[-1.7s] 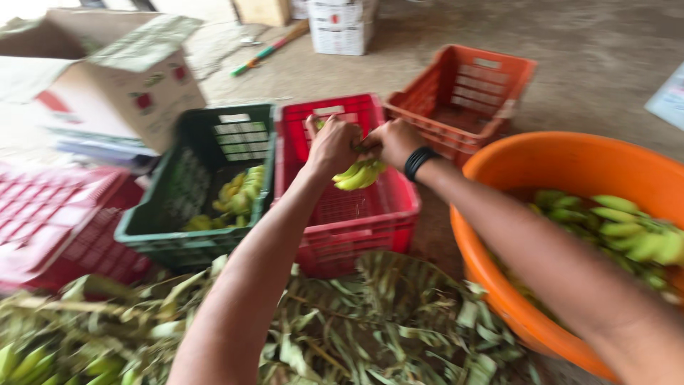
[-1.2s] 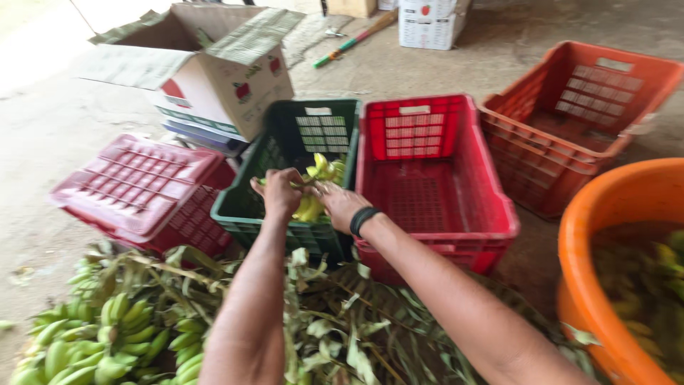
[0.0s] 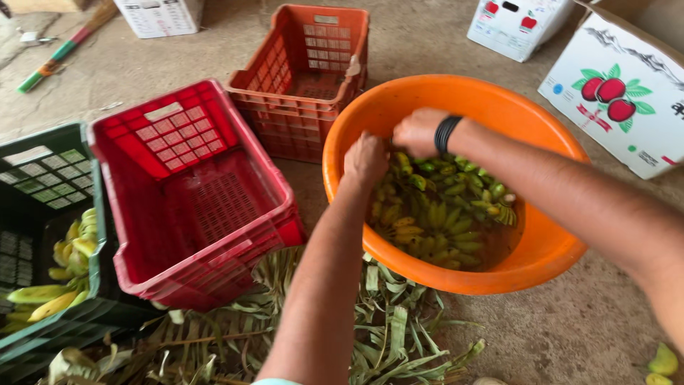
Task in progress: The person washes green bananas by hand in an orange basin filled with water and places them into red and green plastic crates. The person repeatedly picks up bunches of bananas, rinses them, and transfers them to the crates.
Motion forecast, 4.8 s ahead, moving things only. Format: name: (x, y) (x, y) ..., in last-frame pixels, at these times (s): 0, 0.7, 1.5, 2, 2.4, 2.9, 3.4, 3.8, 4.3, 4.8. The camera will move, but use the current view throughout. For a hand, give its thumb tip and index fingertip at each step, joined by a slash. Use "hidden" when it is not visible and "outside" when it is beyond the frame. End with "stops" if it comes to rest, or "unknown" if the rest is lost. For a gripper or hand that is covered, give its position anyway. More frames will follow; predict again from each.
green banana bunch: hidden (385, 158) (391, 143) (386, 152) (388, 146) (382, 165) (390, 134) (321, 141) (77, 241) outside
left hand: (386, 153)/(380, 147) (372, 208)/(368, 201) (375, 179)/(367, 167) (366, 169)/(360, 164) (374, 173)/(367, 157) (371, 187)/(370, 185) (392, 140)/(377, 135) (323, 123)/(314, 112) (131, 192)/(131, 191) outside
right hand: (409, 147)/(409, 145) (367, 186)/(361, 180) (400, 159)/(395, 161) (407, 178)/(405, 178) (402, 171)/(399, 168) (395, 179)/(396, 177) (392, 134)/(388, 126) (328, 122)/(325, 110) (145, 197)/(128, 187) (72, 345)/(41, 328)

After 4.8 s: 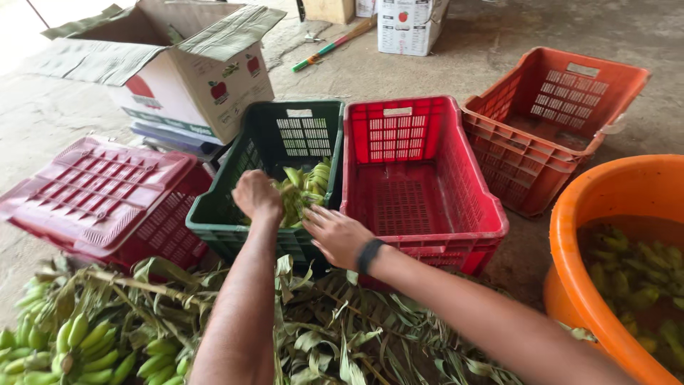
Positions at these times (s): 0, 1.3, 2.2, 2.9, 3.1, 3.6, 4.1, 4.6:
yellow and green banana bunch: hidden (575, 289) (613, 249) (578, 284) (573, 279) (594, 289) (643, 267) (648, 220)
left hand: (267, 185)/(264, 185) (576, 251)/(579, 250) (619, 215)/(590, 224) (573, 268)/(570, 263) (561, 282)/(556, 278) (587, 281)/(579, 272) (669, 248)/(654, 242) outside/(674, 199)
right hand: (317, 243)/(306, 220) (586, 303)/(566, 292) (630, 236)/(648, 209) (604, 288)/(596, 266) (589, 289)/(580, 276) (618, 278)/(617, 270) (678, 246)/(670, 246) outside/(677, 192)

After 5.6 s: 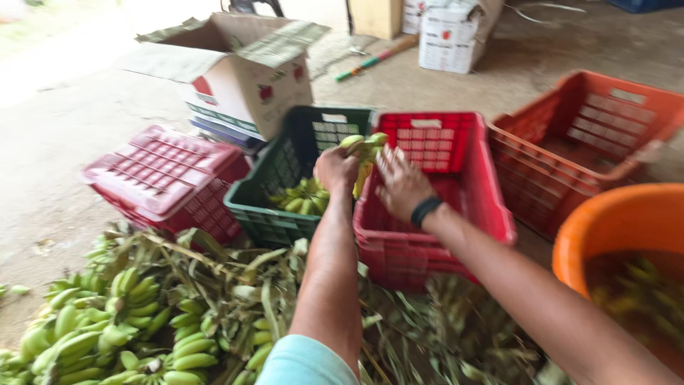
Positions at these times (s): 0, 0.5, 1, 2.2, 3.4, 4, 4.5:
yellow and green banana bunch: (362, 153) (313, 168) (321, 154) (321, 154) (321, 154) (321, 154) hidden
small green banana bunch: hidden hidden hidden (596, 276) (638, 202) (518, 180) (347, 147)
left hand: (355, 152)/(346, 148) (310, 155)/(314, 159) (503, 165)/(496, 169) (597, 239)/(596, 231) (680, 178)/(614, 155) (523, 155)/(498, 149) (334, 137)/(326, 141)
right hand: (377, 190)/(381, 153) (391, 233)/(387, 223) (539, 217)/(537, 208) (601, 273)/(609, 273) (658, 184)/(652, 183) (523, 165)/(523, 165) (364, 148)/(366, 135)

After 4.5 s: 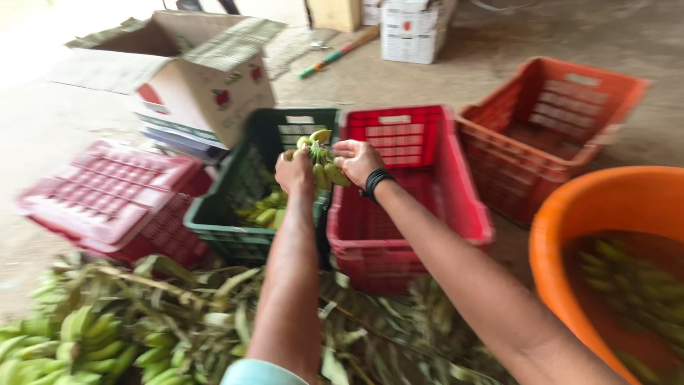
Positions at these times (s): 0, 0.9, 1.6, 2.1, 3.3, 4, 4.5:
small green banana bunch: (320, 160) (303, 155) stops
large green banana bunch: hidden hidden (602, 331) (571, 319) (606, 274) (593, 304) (614, 276)
left hand: (304, 152)/(296, 155) (440, 161)/(435, 158) (679, 283)/(643, 260) (636, 276)/(602, 253) (606, 273)/(605, 237) (579, 282)/(580, 281) (587, 251)/(579, 238)
right hand: (337, 162)/(338, 148) (454, 152)/(451, 150) (602, 334)/(594, 312) (566, 329)/(557, 305) (640, 271)/(638, 276) (590, 341)/(598, 323) (631, 301)/(651, 284)

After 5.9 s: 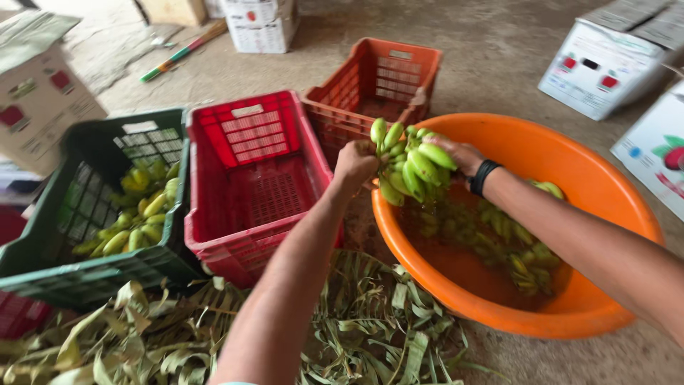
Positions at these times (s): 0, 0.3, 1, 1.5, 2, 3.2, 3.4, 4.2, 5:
large green banana bunch: (408, 163) (292, 135) (108, 233) (122, 228) stops
green banana bunch: hidden hidden hidden (417, 208) (449, 214) (431, 207) (429, 208) (436, 193) (446, 233)
left hand: (386, 155)/(383, 157) (262, 133)/(258, 136) (128, 232)/(129, 222) (383, 185)/(396, 170) (441, 199)/(445, 196) (417, 205)/(408, 203) (417, 209)/(408, 207) (435, 182)/(427, 190) (424, 212)/(404, 211)
right hand: (428, 137)/(421, 147) (307, 109)/(306, 119) (177, 160)/(173, 164) (427, 162)/(425, 161) (495, 225)/(491, 217) (439, 202)/(445, 184) (444, 204)/(449, 182) (445, 189)/(447, 183) (442, 241)/(442, 231)

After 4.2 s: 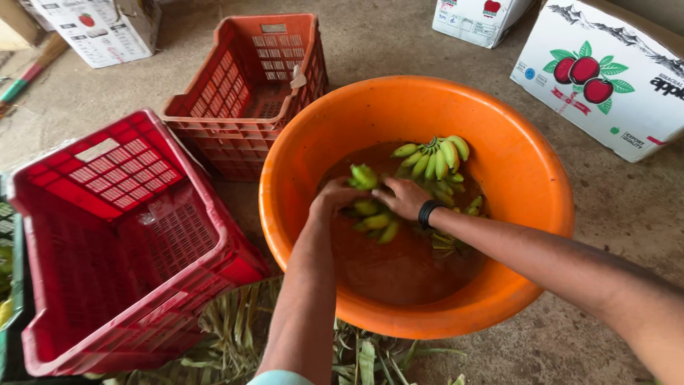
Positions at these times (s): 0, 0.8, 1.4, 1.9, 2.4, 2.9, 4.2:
green banana bunch: (371, 203) (395, 238) (381, 179) (354, 149) (363, 184) (291, 151) outside
left hand: (367, 189)/(364, 197) (366, 222)/(347, 224) (372, 172)/(353, 157) (342, 152)/(317, 135) (359, 173)/(334, 159) (285, 145)/(284, 141) (323, 189)/(321, 175)
right hand: (381, 193)/(382, 182) (395, 243)/(394, 230) (380, 175)/(377, 142) (348, 154)/(344, 123) (358, 176)/(361, 148) (303, 152)/(296, 139) (394, 213)/(400, 198)

